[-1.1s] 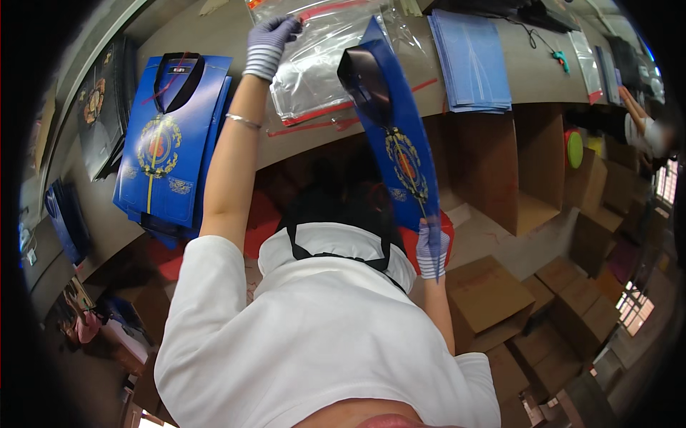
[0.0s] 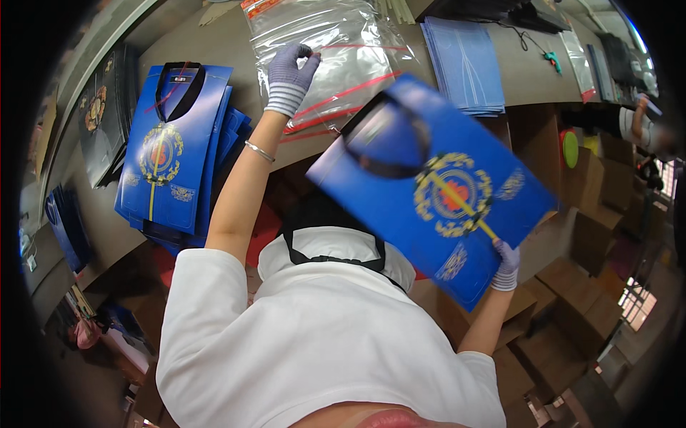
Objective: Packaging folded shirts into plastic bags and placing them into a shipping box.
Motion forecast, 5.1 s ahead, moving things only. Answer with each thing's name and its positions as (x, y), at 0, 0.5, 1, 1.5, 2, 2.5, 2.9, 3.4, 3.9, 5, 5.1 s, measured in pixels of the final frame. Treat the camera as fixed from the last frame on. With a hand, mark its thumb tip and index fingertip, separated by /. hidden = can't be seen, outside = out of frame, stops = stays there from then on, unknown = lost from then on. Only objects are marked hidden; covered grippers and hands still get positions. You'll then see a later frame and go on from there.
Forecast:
blue paper shirt with black collar and gold emblem: (434, 187) (406, 145) (408, 142) (408, 139) (367, 128) (368, 123) (367, 115) (284, 85) (263, 174) (331, 54) (328, 57)
clear plastic bag with orange header: (327, 59) (320, 48) (324, 44) (331, 53) (332, 57) (336, 58) (360, 87) (283, 81) (255, 174) (331, 54) (328, 57)
light blue folded paper garment: (465, 64) (465, 64) (465, 64) (465, 64) (465, 64) (465, 64) (465, 64) (465, 64) (465, 64) (466, 78) (469, 86)
left hand: (320, 56)/(310, 55) (287, 106)/(284, 101) (300, 105)/(296, 101) (319, 124)/(319, 117) (314, 88)/(312, 92) (298, 90)/(300, 95) (318, 172)/(319, 173) (309, 194)/(309, 186) (347, 230)/(363, 215) (334, 96)/(332, 87) (333, 99)/(332, 92)
right hand: (495, 237)/(494, 221) (449, 200)/(450, 190) (450, 196)/(452, 189) (441, 194)/(438, 188) (424, 164)/(422, 169) (417, 82)/(417, 82) (427, 156)/(427, 156) (395, 113)/(390, 127) (378, 82)/(357, 80) (473, 123)/(464, 134) (477, 130)/(468, 135)

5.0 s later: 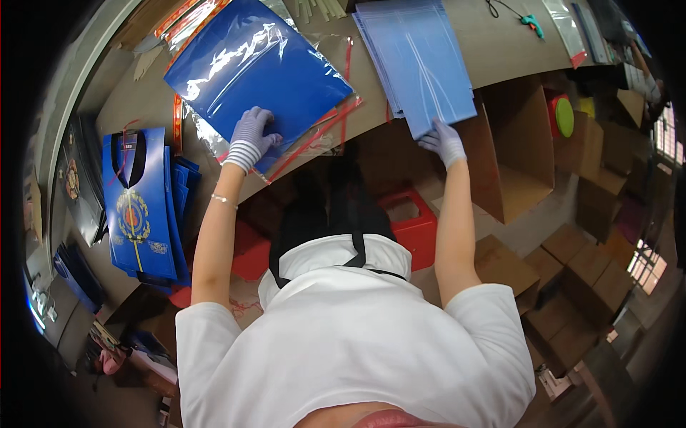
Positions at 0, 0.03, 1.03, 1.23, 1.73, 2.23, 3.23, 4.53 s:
blue paper shirt with black collar and gold emblem: (257, 80) (257, 81) (267, 114) (271, 111) (269, 116) (251, 126) (501, 64) (394, 205)
clear plastic bag with orange header: (257, 80) (257, 81) (268, 114) (271, 111) (269, 116) (251, 126) (499, 58) (388, 195)
light blue folded paper garment: (422, 66) (427, 75) (271, 82) (279, 92) (286, 106) (271, 112) (482, 92) hidden
blue paper shirt with black collar and gold emblem: (137, 205) (137, 205) (137, 205) (137, 205) (137, 205) (137, 205) (137, 205) (146, 192)
left hand: (270, 124)/(266, 115) (272, 125)/(270, 118) (263, 138)/(267, 136) (259, 182)/(270, 187) (272, 181)/(277, 180) (256, 185)/(272, 179) (213, 182)/(226, 166) unknown
right hand: (437, 117)/(429, 130) (443, 125)/(433, 131) (311, 144)/(309, 139) (315, 175)/(313, 170) (283, 189)/(284, 181) (407, 208)/(406, 200) (554, 116)/(555, 103) (220, 271)/(203, 180)

